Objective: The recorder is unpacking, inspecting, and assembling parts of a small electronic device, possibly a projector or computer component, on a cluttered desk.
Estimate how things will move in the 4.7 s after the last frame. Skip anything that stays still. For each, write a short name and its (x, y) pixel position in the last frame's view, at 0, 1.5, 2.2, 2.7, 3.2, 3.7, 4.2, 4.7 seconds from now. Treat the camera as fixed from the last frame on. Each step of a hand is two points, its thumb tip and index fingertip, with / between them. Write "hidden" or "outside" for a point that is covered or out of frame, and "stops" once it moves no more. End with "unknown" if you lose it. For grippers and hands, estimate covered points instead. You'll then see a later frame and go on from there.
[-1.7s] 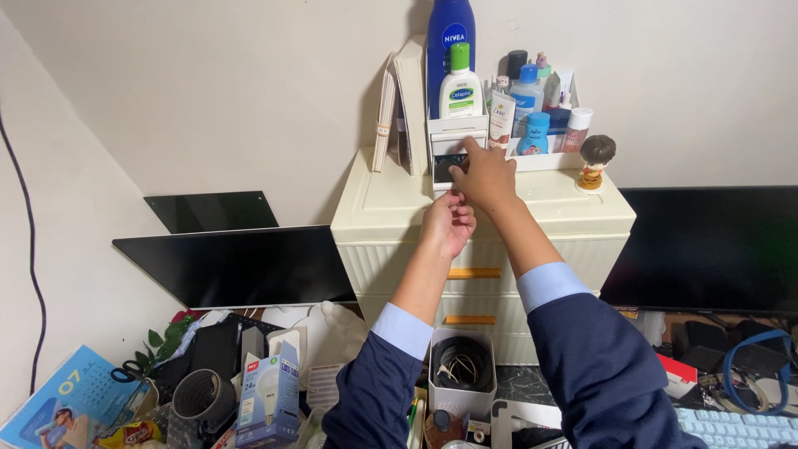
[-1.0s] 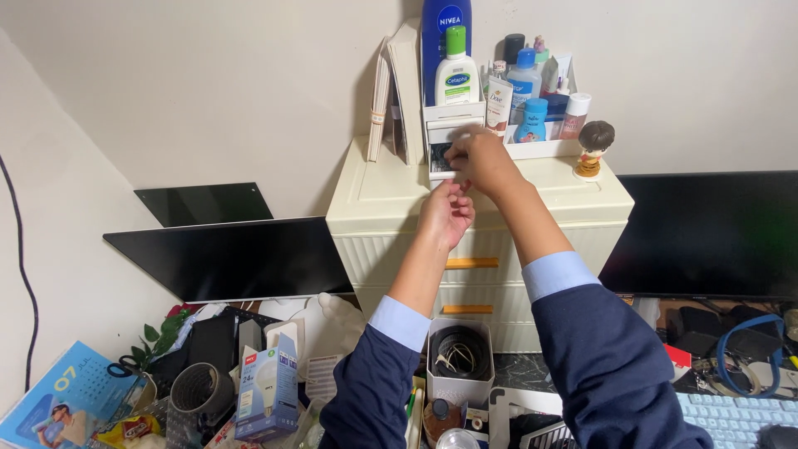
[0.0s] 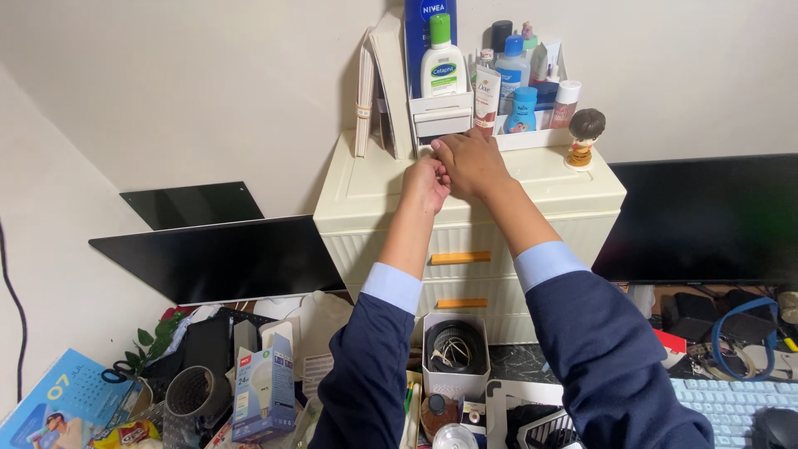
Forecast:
white air purifier body with round black filter: (455, 354) (455, 354) (455, 354) (453, 341) (451, 350) (496, 365) (542, 375) (560, 375)
square fan top with striped grille: (551, 430) (551, 430) (551, 430) (567, 446) outside outside (644, 420) (682, 403)
left hand: (440, 162)/(443, 152) (476, 247)/(472, 214) (527, 387)/(524, 367) (473, 339)/(480, 337) (466, 361)/(478, 350) (497, 398)/(511, 383) (519, 411)/(534, 401) (530, 410)/(550, 407)
right hand: (437, 144)/(441, 151) (491, 258)/(480, 235) (540, 406)/(528, 388) (580, 416)/(573, 386) (575, 437)/(569, 400) outside/(575, 413) (666, 406)/(650, 387) (717, 386)/(686, 353)

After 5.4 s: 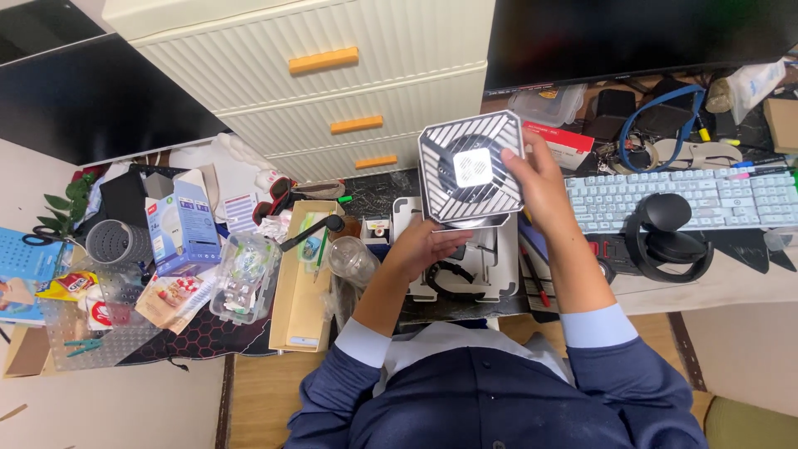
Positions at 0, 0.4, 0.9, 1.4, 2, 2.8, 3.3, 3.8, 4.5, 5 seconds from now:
white air purifier body with round black filter: (459, 220) (460, 218) (462, 216) (439, 155) (439, 149) (441, 150) (442, 148) (437, 143) (437, 144) (429, 144)
square fan top with striped grille: (471, 167) (465, 167) (471, 159) (496, 230) (455, 271) (449, 233) (454, 237) (449, 241) stops
left hand: (437, 219)/(453, 214) (437, 224)/(437, 190) (430, 210)/(439, 191) (412, 187)/(419, 166) (413, 181)/(416, 156) (416, 174)/(422, 161) (416, 171)/(419, 155) (411, 157)/(421, 153) (409, 177)/(415, 153) (402, 165)/(413, 158)
right hand: (509, 152)/(512, 132) (498, 151)/(509, 132) (506, 147)/(508, 130) (519, 194)/(502, 176) (470, 258)/(466, 232) (468, 226)/(475, 201) (465, 224)/(478, 188) (440, 244)/(453, 207) (460, 194)/(462, 195) (458, 203)/(454, 204)

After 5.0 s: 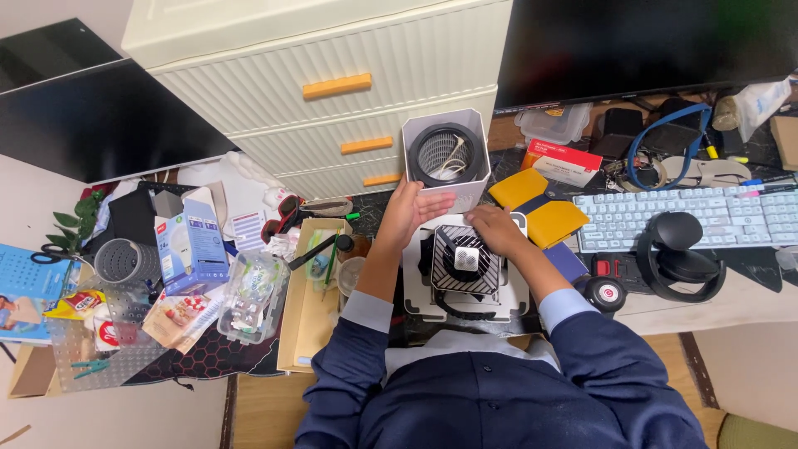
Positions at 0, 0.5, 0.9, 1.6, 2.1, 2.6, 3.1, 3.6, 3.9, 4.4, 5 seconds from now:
white air purifier body with round black filter: (445, 161) (443, 160) (446, 163) (462, 169) (461, 166) (457, 166) (456, 173) (458, 170) (459, 169) (465, 168) (466, 166)
square fan top with striped grille: (466, 259) (465, 262) (467, 263) (469, 260) (472, 259) (548, 224) (557, 213) (565, 194) stops
black wristwatch: (461, 309) (461, 309) (461, 309) (461, 309) (461, 309) (461, 309) (461, 309) (461, 309) (461, 309) (468, 283) (441, 213)
left hand: (416, 181)/(427, 174) (412, 176)/(427, 176) (415, 182)/(428, 181) (441, 250)/(428, 226) (442, 247)/(440, 233) (498, 226)/(494, 225) (530, 222)/(502, 199) (490, 226)/(489, 224) (437, 252)/(437, 248) (452, 278)/(451, 261) (439, 203)/(433, 192)
right hand: (471, 217)/(467, 218) (472, 220)/(466, 223) (491, 205)/(484, 206) (491, 171)/(502, 138) (494, 172)/(506, 139) (490, 177)/(501, 144) (488, 184)/(500, 155) (485, 184)/(502, 158) (487, 187)/(504, 158) stops

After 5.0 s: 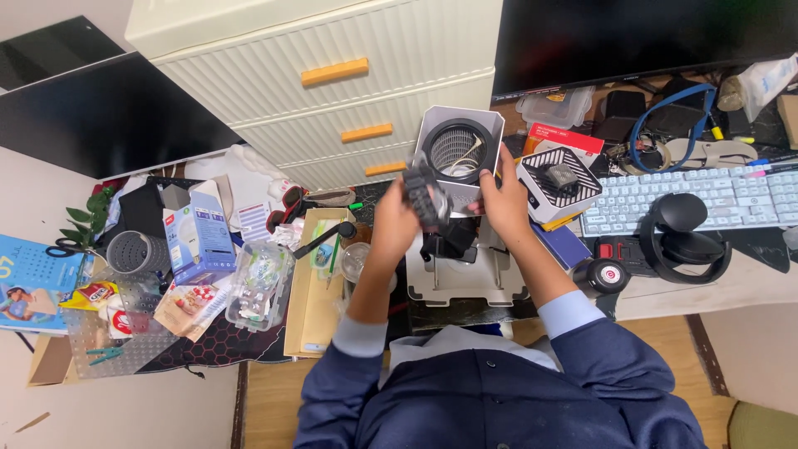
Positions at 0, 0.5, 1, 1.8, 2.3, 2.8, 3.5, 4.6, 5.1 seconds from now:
white air purifier body with round black filter: (459, 156) (465, 158) (460, 157) (457, 159) (453, 160) (456, 167) (462, 189) (470, 251) (468, 248)
black wristwatch: (425, 196) (460, 144) (478, 150) (471, 163) (464, 165) (464, 165) (464, 165) (464, 165) hidden
left hand: (432, 193)/(426, 182) (447, 141)/(444, 134) (460, 157)/(464, 140) (444, 161)/(447, 161) (421, 173)/(408, 150) (439, 189)/(410, 162) (431, 209)/(418, 171) (447, 277)/(425, 238) (476, 279)/(432, 230)
right hand: (484, 173)/(501, 145) (485, 177)/(504, 147) (483, 178)/(503, 148) (481, 178)/(499, 147) (481, 178)/(498, 146) (495, 178)/(501, 145) (506, 194)/(502, 159) (515, 258)/(515, 222) (508, 257)/(513, 226)

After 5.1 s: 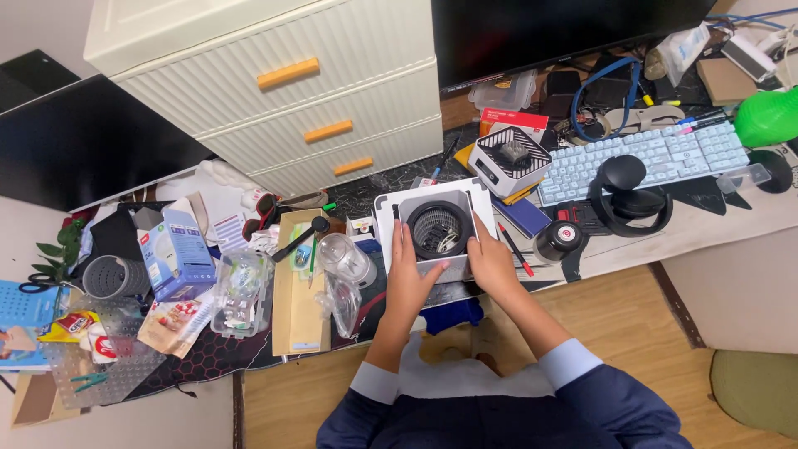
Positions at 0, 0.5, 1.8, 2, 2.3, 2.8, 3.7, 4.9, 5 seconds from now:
black device with red buttons: (581, 218) (581, 218) hidden hidden (576, 215) (595, 178) (588, 188) (442, 205) (440, 205)
left hand: (447, 262)/(402, 223) (446, 256)/(411, 217) (578, 214)/(572, 202) (571, 217)/(566, 210) (565, 203)/(567, 187) (622, 185)/(590, 150) (563, 195)/(562, 183) (427, 209)/(431, 194) (428, 210)/(431, 193)
right hand: (474, 238)/(475, 210) (457, 224)/(472, 202) (586, 229)/(579, 202) (580, 237)/(572, 212) (590, 239)/(586, 197) (595, 198)/(614, 155) (641, 153)/(609, 152) (434, 209)/(443, 190) (433, 208)/(442, 193)

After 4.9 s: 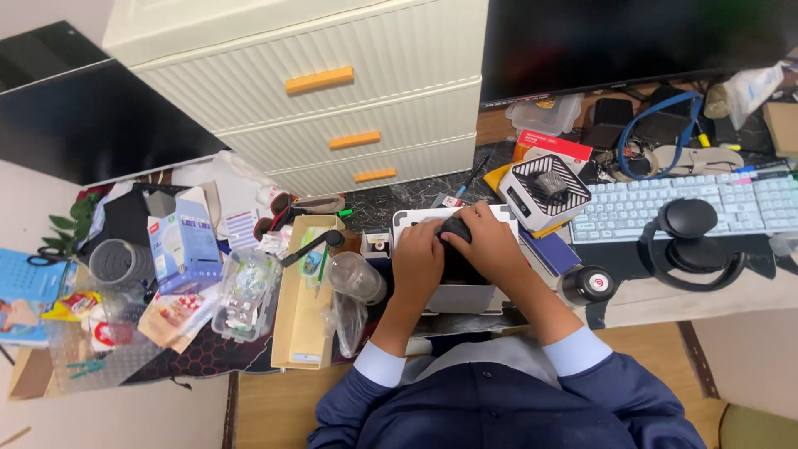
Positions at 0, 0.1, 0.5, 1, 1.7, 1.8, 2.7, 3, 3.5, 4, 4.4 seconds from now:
left hand: (436, 238)/(443, 222) (438, 239)/(444, 221) (441, 244)/(443, 217) (439, 250)/(444, 212) (424, 232)/(431, 218) (431, 232)/(438, 219) (444, 234)/(456, 215) (439, 232)/(448, 207) (438, 234)/(448, 212) (489, 216)/(495, 195) (516, 197)/(508, 172)
right hand: (445, 239)/(457, 218) (444, 238)/(455, 222) (466, 240)/(461, 212) (473, 230)/(480, 198) (462, 235)/(471, 215) (459, 239)/(467, 224) (474, 226)/(479, 212) (521, 215)/(570, 161) (524, 210)/(562, 175) (515, 216)/(554, 176) (525, 218)/(560, 185)

